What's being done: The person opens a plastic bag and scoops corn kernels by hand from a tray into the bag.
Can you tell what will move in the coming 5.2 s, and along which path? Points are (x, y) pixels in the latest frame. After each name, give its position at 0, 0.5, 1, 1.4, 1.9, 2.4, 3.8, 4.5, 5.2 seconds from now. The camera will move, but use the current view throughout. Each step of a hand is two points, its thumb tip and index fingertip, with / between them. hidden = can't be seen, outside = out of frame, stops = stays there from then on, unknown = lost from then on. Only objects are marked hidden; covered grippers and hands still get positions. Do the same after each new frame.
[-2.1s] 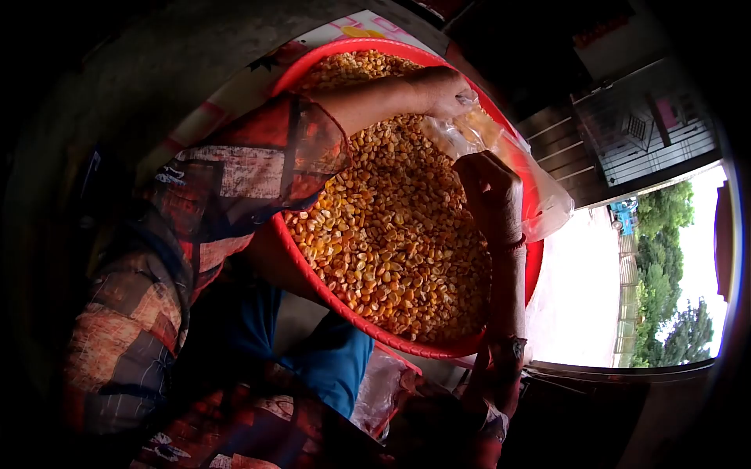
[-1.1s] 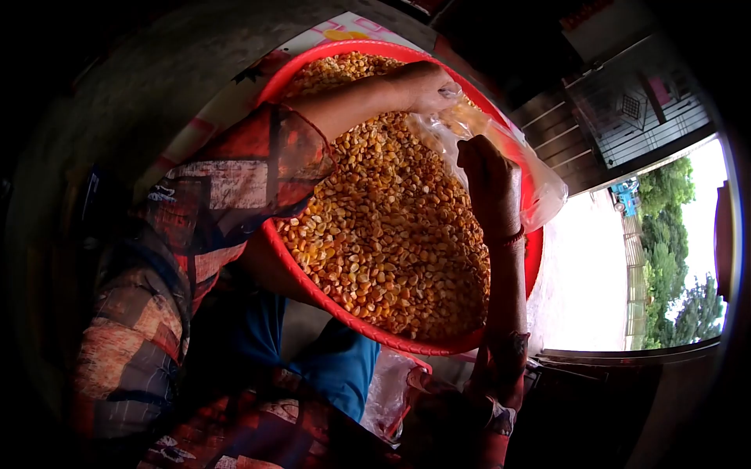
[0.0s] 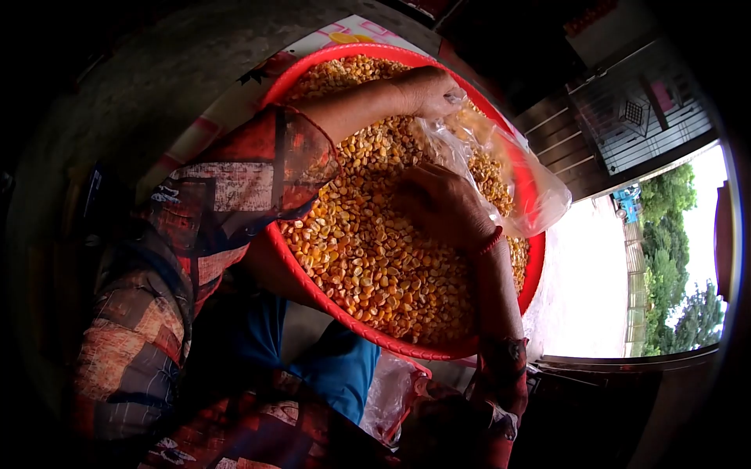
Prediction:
clear plastic bag: (494, 164) (494, 163) (482, 154) (493, 166) (493, 163) (482, 144) (524, 178) (503, 175) (510, 165)
left hand: (456, 111)/(450, 109) (457, 112)/(453, 109) (460, 111)/(450, 106) (461, 110)/(451, 104) (461, 108)/(449, 104) (458, 111)/(446, 108) (495, 96)/(509, 103) (483, 141)/(494, 104) (494, 119)/(486, 122)
right hand: (404, 197)/(406, 188) (406, 195)/(411, 193) (509, 162)/(506, 165) (400, 216)/(401, 198) (390, 225)/(393, 224) (482, 155)/(478, 156) (449, 222)/(450, 197) (415, 227)/(418, 221) (512, 142)/(500, 138)

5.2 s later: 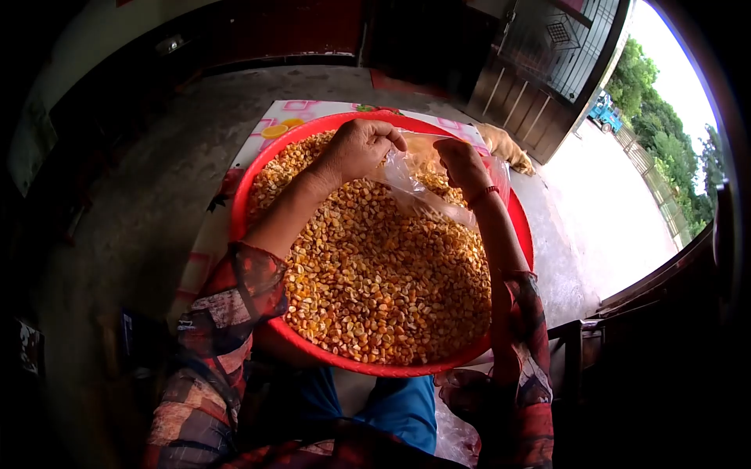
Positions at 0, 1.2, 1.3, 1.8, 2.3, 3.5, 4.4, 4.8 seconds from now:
clear plastic bag: (437, 177) (447, 182) (447, 183) (452, 182) (444, 191) (449, 173) (445, 175) (443, 182)
left hand: (401, 147)/(398, 153) (402, 176)/(397, 164) (402, 178)/(398, 164) (398, 189)/(400, 165) (394, 181)/(402, 160) stops
right hand: (440, 149)/(429, 151) (357, 264)/(357, 250) (363, 259)/(361, 249) (359, 236)/(360, 236) (426, 158)/(420, 162) (370, 223)/(364, 228) (380, 233)/(380, 232) (368, 273)/(362, 271)

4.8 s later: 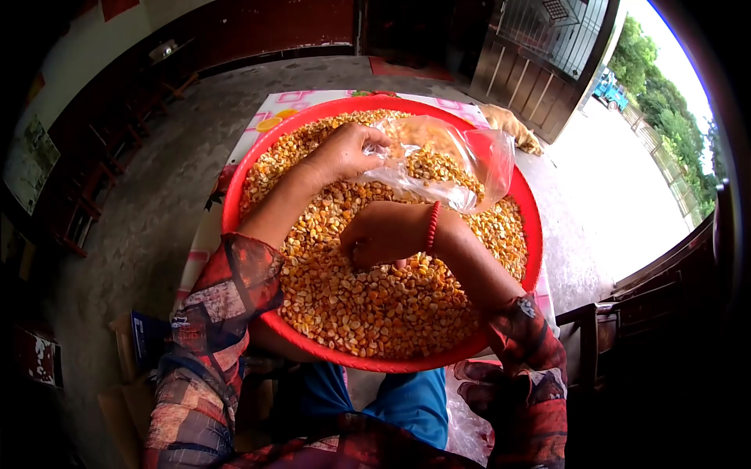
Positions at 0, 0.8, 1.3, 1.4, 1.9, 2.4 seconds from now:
clear plastic bag: (441, 162) (437, 161) (414, 173) (418, 164) (383, 223) (354, 170)
left hand: (382, 163)/(387, 143) (382, 128)/(388, 109) (416, 111)/(420, 68) (423, 126)/(414, 54) (454, 186)/(460, 183) (381, 73)/(383, 110)
right hand: (363, 262)/(358, 261) (487, 144)/(492, 120) (405, 154)/(402, 149) (414, 113)/(413, 114) (364, 83)/(350, 72) (416, 114)/(404, 137)

